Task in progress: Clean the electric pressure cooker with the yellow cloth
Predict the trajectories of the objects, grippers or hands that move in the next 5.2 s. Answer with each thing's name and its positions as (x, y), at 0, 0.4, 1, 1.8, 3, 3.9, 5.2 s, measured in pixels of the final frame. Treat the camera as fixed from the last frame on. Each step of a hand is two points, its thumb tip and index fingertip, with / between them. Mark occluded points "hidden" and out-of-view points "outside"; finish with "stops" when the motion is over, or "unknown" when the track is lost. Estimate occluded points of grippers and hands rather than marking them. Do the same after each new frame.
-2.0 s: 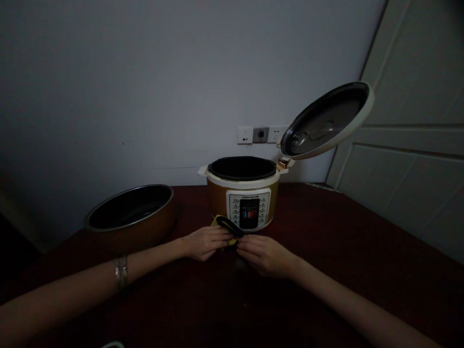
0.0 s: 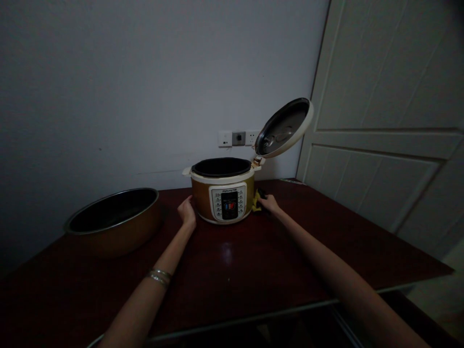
yellow cloth: (258, 200) (244, 211) (214, 233) (198, 226) (232, 229) (205, 234) (205, 205)
left hand: (189, 200)/(192, 195) (190, 198)/(194, 195) (190, 200)/(194, 194) (180, 200)/(185, 197) (192, 202)/(194, 195) (180, 196)/(184, 193) (184, 171)/(187, 178)

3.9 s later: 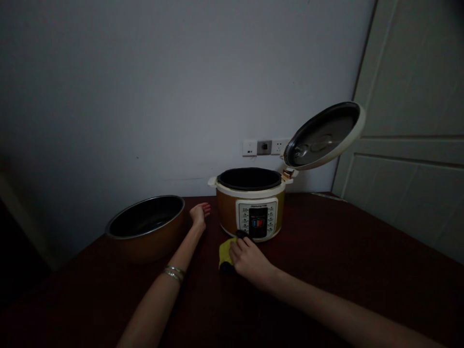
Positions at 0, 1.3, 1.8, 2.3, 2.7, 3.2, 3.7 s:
yellow cloth: (230, 251) (231, 219) (248, 214) (265, 215) (274, 222) (277, 237) (255, 216)
left hand: (204, 206)/(208, 203) (210, 181)/(212, 188) stops
right hand: (232, 255)/(230, 250) (237, 232)/(228, 225) (259, 223)/(247, 218) (278, 222)/(266, 216) (283, 230)/(271, 221) (283, 241)/(275, 232) (265, 225)/(253, 216)

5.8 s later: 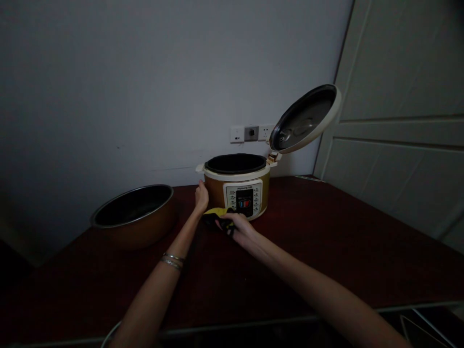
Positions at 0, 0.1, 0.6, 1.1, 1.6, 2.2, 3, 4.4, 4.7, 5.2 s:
yellow cloth: (218, 217) (227, 218) (226, 180) (237, 217) (262, 176) (259, 189) (232, 180) (229, 187) (227, 203) (242, 227)
right hand: (221, 218)/(223, 211) (231, 217)/(232, 210) (239, 193)/(222, 180) (243, 227)/(227, 222) (273, 193)/(258, 177) (267, 212)/(257, 189) (245, 196)/(227, 185) (232, 198)/(220, 190) (230, 218)/(221, 212) (253, 233)/(240, 226)

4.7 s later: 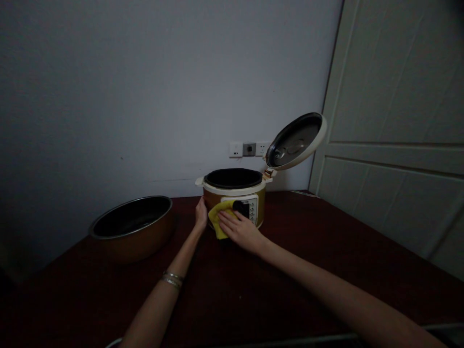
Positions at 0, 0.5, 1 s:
yellow cloth: (225, 217) (239, 242) (242, 217)
left hand: (203, 198)/(208, 196) (200, 202)/(205, 198) (206, 186)/(209, 182)
right hand: (227, 232)/(219, 226) (249, 249)/(237, 241) (248, 206)/(243, 205)

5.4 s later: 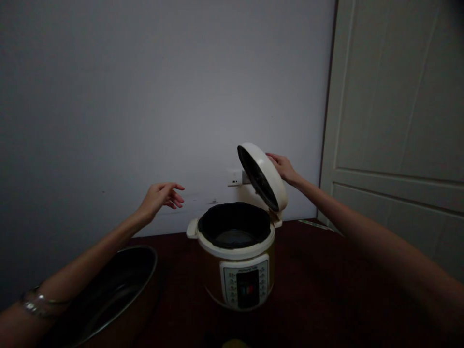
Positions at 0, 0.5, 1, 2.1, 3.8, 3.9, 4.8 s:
yellow cloth: (235, 344) (235, 344) (235, 344) (235, 344) hidden hidden (257, 201)
pressure cooker lid: (262, 177) (240, 200) (233, 215) (234, 222) stops
left hand: (178, 185)/(183, 190) (174, 190)/(179, 194) (183, 194)/(188, 199) (194, 195)/(200, 200) (206, 210)/(208, 208) stops
right hand: (266, 157)/(262, 156) (234, 177)/(230, 172) (224, 195)/(220, 190) (220, 203)/(216, 198) unknown

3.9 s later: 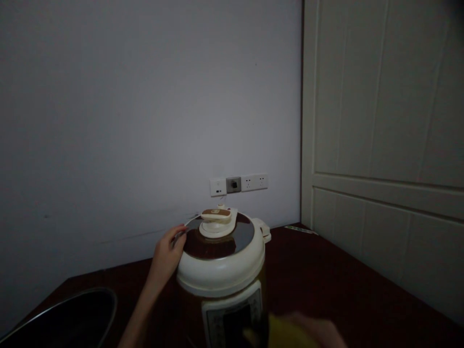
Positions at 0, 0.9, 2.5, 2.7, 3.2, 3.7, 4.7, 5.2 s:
yellow cloth: hidden (243, 213) (251, 210) (254, 210) (260, 213) (261, 234) (188, 291) (185, 198)
left hand: (186, 234)/(188, 229) (186, 236)/(190, 229) (218, 278)/(217, 251) (217, 279)/(218, 252) (214, 279)/(219, 252) (214, 276)/(219, 252) (162, 270)/(171, 266) (188, 192)/(191, 193)

